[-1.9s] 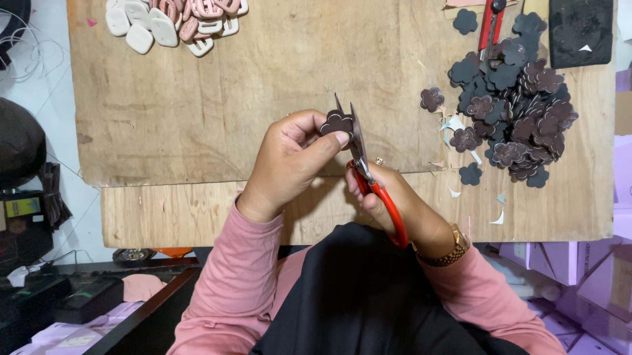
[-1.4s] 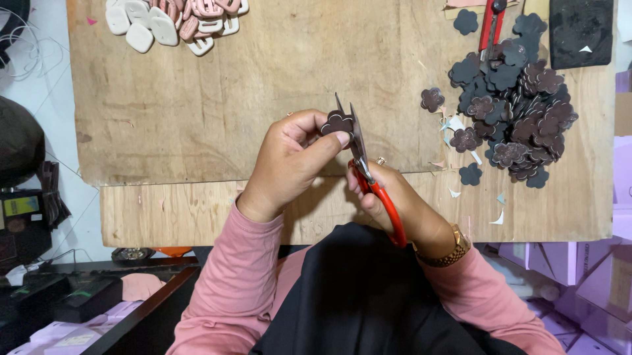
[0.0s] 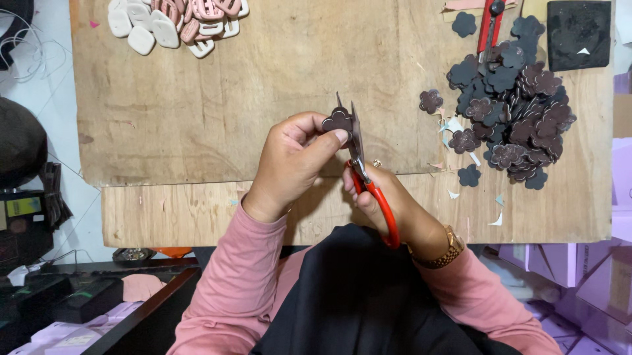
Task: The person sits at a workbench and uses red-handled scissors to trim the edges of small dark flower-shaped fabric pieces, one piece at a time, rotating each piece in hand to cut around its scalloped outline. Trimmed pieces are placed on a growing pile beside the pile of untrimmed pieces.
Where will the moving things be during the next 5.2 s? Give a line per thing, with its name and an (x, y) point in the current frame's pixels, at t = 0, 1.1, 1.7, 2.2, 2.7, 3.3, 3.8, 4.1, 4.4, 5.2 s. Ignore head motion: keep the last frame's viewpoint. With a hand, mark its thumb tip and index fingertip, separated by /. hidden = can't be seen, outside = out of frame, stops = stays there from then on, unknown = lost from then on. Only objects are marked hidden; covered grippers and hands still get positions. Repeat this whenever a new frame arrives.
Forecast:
red-handled scissors: (360, 170) (364, 183) (359, 184) (354, 179) (353, 180) (352, 179) (352, 179) (352, 179) (352, 179) (359, 179)
dark brown fabric flower: (340, 124) (341, 135) (335, 137) (333, 133) (333, 137) (331, 135) (335, 137) (334, 137) (331, 130) (336, 143)
left hand: (339, 134)/(342, 135) (342, 144)/(346, 141) (334, 148)/(338, 147) (331, 143)/(336, 144) (330, 146)/(334, 149) (330, 143)/(334, 146) (333, 143)/(334, 150) (332, 143)/(332, 150) (331, 139)/(330, 137) (335, 148)/(336, 142)
right hand: (363, 201)/(349, 188) (366, 217)/(356, 201) (360, 220)/(353, 202) (361, 210)/(350, 204) (354, 207)/(346, 201) (354, 207)/(350, 200) (355, 209)/(348, 199) (355, 210)/(349, 199) (355, 208)/(349, 199) (362, 216)/(348, 197)

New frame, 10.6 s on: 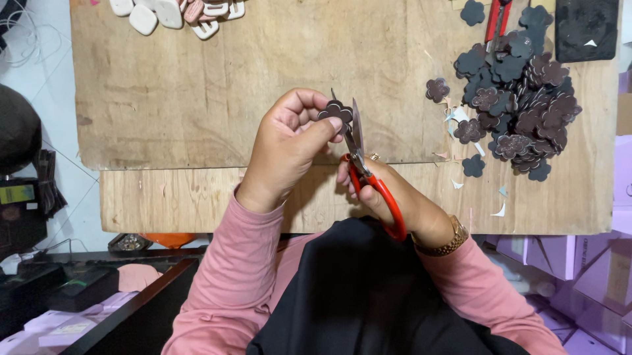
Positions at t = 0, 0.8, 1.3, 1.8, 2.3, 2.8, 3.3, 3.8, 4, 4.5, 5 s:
red-handled scissors: (359, 166) (365, 160) (364, 160) (364, 160) (365, 160) (368, 161) (370, 159) (370, 157) stops
dark brown fabric flower: (336, 116) (343, 124) (344, 124) (344, 124) (344, 123) (350, 132) (352, 133) (352, 132) (352, 131) stops
left hand: (334, 120)/(331, 105) (342, 127)/(327, 105) (342, 127)/(324, 106) (340, 127)/(321, 108) (341, 125)/(320, 107) (350, 135)/(346, 123) (350, 134)/(350, 130) (351, 133)/(351, 129) (352, 129)/(351, 128) (347, 128)/(349, 126) (345, 124)/(347, 120)
right hand: (366, 193)/(340, 180) (368, 193)/(352, 181) (368, 195)/(354, 179) (367, 195)/(357, 182) (370, 193)/(357, 183) (376, 196)/(352, 179) (377, 192)/(354, 178) (374, 188)/(355, 176) (374, 189)/(357, 178) stops

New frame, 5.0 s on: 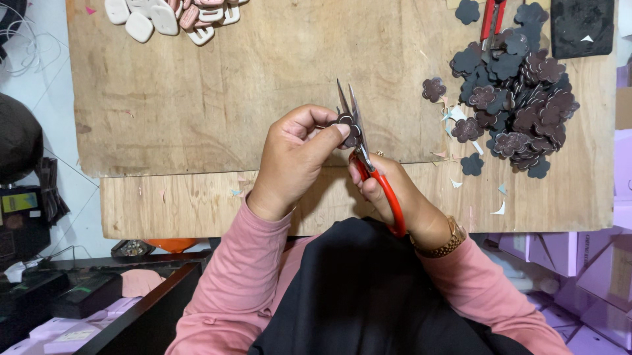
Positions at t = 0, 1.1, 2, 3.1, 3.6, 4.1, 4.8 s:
dark brown fabric flower: (346, 131) (339, 130) (339, 129) (331, 131) (334, 132) (333, 133) (333, 127)

